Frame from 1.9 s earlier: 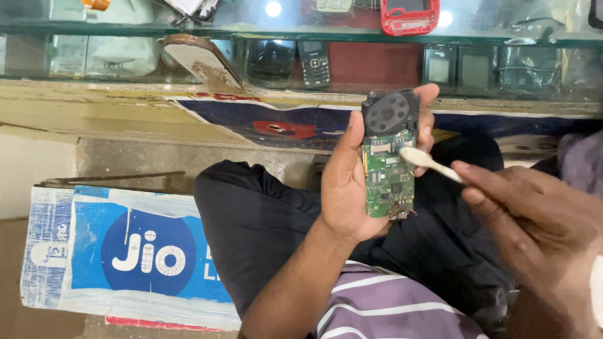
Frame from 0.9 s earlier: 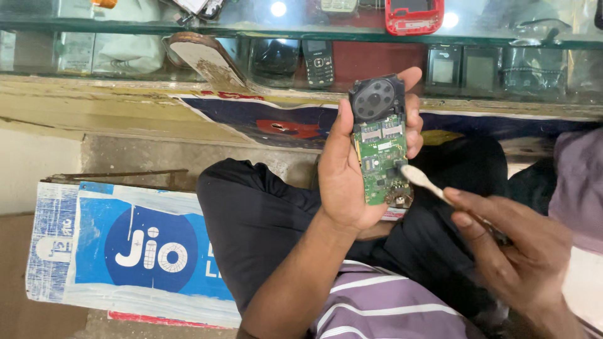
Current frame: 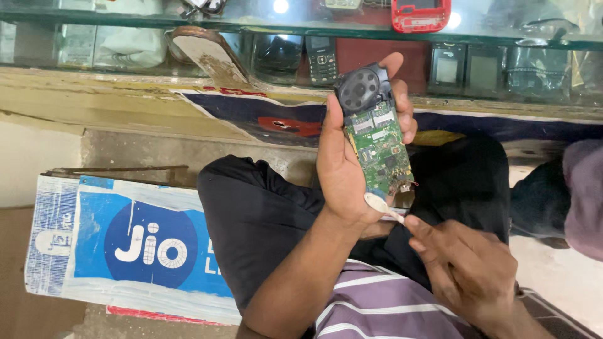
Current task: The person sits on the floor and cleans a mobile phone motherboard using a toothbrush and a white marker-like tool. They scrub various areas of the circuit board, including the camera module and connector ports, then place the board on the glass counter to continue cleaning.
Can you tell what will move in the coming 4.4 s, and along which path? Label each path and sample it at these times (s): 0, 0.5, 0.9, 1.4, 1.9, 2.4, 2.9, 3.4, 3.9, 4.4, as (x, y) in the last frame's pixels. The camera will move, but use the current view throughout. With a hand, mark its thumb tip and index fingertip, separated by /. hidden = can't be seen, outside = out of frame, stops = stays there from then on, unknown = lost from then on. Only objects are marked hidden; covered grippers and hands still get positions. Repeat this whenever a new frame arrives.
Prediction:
green phone motherboard with black speaker: (375, 132) (366, 130) (381, 132) (408, 152) (405, 151) (403, 151) (403, 154) (393, 151) (399, 155) (397, 157)
white toothbrush with blue bristles: (413, 225) (439, 208) (427, 208) (466, 172) (477, 164) (462, 172) (429, 193) (430, 216) (458, 174) (451, 165)
left hand: (325, 97)/(389, 77) (318, 101)/(380, 76) (335, 98)/(401, 81) (375, 108)/(441, 99) (370, 106)/(438, 106) (367, 112)/(433, 107) (369, 111)/(433, 108) (359, 107)/(424, 105) (369, 110)/(435, 108) (372, 114)/(436, 115)
right hand: (423, 231)/(423, 212) (435, 224)/(436, 203) (429, 220)/(429, 198) (467, 184)/(468, 159) (469, 189)/(469, 164) (457, 189)/(458, 166) (440, 199)/(434, 175) (453, 209)/(443, 185) (458, 188)/(453, 161) (462, 200)/(448, 174)

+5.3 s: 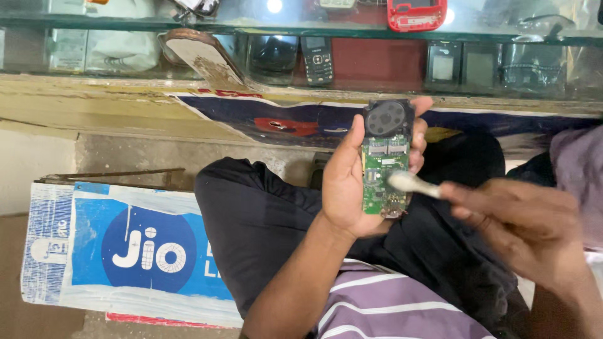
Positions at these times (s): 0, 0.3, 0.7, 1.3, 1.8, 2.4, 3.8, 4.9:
green phone motherboard with black speaker: (386, 158) (384, 157) (382, 158) (395, 162) (392, 160) (374, 117) (368, 101) outside
white toothbrush with blue bristles: (449, 196) (446, 209) (441, 212) (454, 176) (432, 211) (446, 196) (496, 193) outside
left hand: (356, 116)/(421, 113) (351, 115)/(417, 113) (350, 115)/(415, 109) (364, 120)/(424, 117) (360, 116)/(421, 106) (334, 81)/(395, 64) (323, 67)/(388, 39) outside
right hand: (463, 224)/(443, 195) (464, 212)/(453, 185) (459, 218)/(447, 192) (447, 196)/(446, 171) (438, 206)/(430, 180) (440, 205)/(440, 181) (466, 206)/(487, 175) outside

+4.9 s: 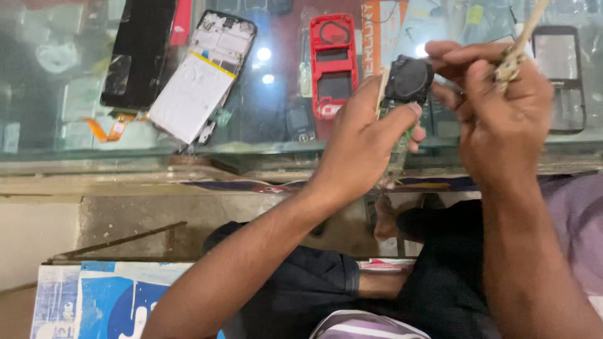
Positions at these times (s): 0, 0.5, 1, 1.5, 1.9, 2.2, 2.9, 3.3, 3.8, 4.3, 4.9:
green phone motherboard with black speaker: (400, 118) (377, 117) (379, 118) (370, 107) (378, 102) (376, 109) (370, 105) (380, 105) (368, 103) (375, 105) (372, 106)
white toothbrush with blue bristles: (514, 57) (464, 96) (460, 113) (419, 169) (429, 170) (424, 177) (410, 175) (411, 181) (412, 172) (422, 168) (423, 172)
red phone casing: (334, 66) (310, 30) (315, 19) (319, 9) (321, 3) stops
left hand: (412, 113)/(412, 87) (380, 93)/(362, 60) (363, 110)/(379, 69) (364, 103)/(371, 64) (366, 88)/(389, 49) (367, 95)/(386, 58) (361, 94)/(383, 65) (364, 96)/(380, 65) (359, 95)/(382, 65) (361, 96)/(380, 62) (359, 100)/(370, 64)
right hand: (477, 66)/(461, 54) (438, 107)/(424, 88) (457, 130)/(457, 101) (415, 203)/(407, 170) (430, 191)/(433, 163) (423, 201)/(426, 172) (422, 198)/(423, 169) (419, 200)/(419, 171) (418, 193)/(419, 163) (422, 195)/(425, 165) (419, 201)/(417, 173)

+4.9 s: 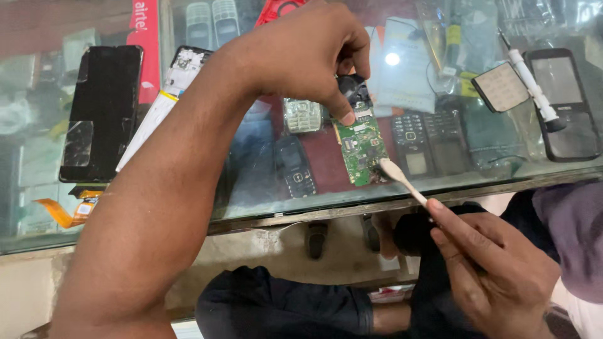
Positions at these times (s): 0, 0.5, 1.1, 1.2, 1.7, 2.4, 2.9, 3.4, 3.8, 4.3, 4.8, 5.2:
green phone motherboard with black speaker: (359, 131) (356, 134) (358, 135) (358, 134) (351, 137) (357, 136) (356, 137) (361, 128) (365, 127) (367, 128) (372, 119) (365, 124)
white toothbrush with blue bristles: (430, 206) (410, 223) (407, 208) (410, 202) (431, 210) (527, 206) (449, 202) (501, 182) (476, 192) (493, 201) (497, 186) (470, 215)
left hand: (343, 126)/(350, 81) (342, 125)/(352, 79) (342, 129)/(350, 80) (342, 130)/(350, 81) (341, 129)/(350, 79) (344, 125)/(354, 77) (348, 125)/(358, 78) (351, 114)/(362, 65) (354, 115)/(364, 66) (356, 113)/(365, 63) stops
right hand: (429, 240)/(424, 210) (423, 242)/(421, 210) (422, 224)/(420, 195) (415, 226)/(413, 198) (437, 231)/(439, 200) (494, 211)/(486, 220) (384, 186)/(413, 208) (416, 167)/(456, 176) (400, 181)/(445, 195) (409, 165)/(448, 187) (416, 154)/(457, 178) (384, 184)/(435, 212)

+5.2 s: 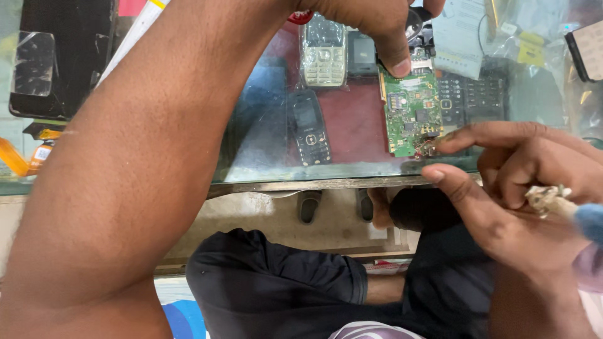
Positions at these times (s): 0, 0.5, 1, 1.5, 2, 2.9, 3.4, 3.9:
white toothbrush with blue bristles: (551, 202) (531, 198) (533, 182) (567, 149) (526, 157) (477, 186) (489, 88) (498, 113)
right hand: (438, 158)/(504, 195) (435, 153)/(496, 201) (437, 152)/(500, 195) (449, 140)/(507, 178) (528, 205)/(535, 164) (495, 206)/(497, 167) (517, 111)/(501, 90) (520, 121)/(508, 108)

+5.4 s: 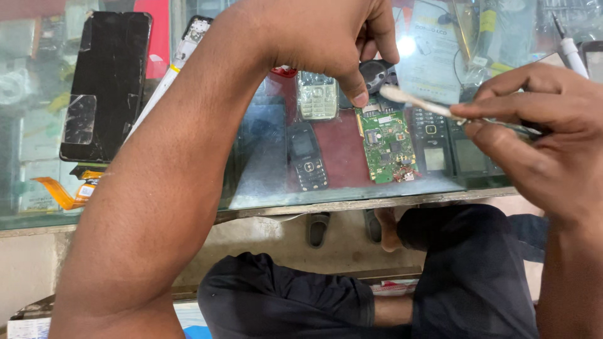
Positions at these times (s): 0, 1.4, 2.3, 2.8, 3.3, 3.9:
white toothbrush with blue bristles: (457, 115) (467, 114) (426, 106) (438, 150) (438, 140) (429, 142)
right hand: (478, 113)/(469, 104) (481, 115)/(476, 107) (438, 116)/(429, 97) (450, 141)/(446, 132) (437, 148)/(438, 143) (433, 144)/(434, 140)

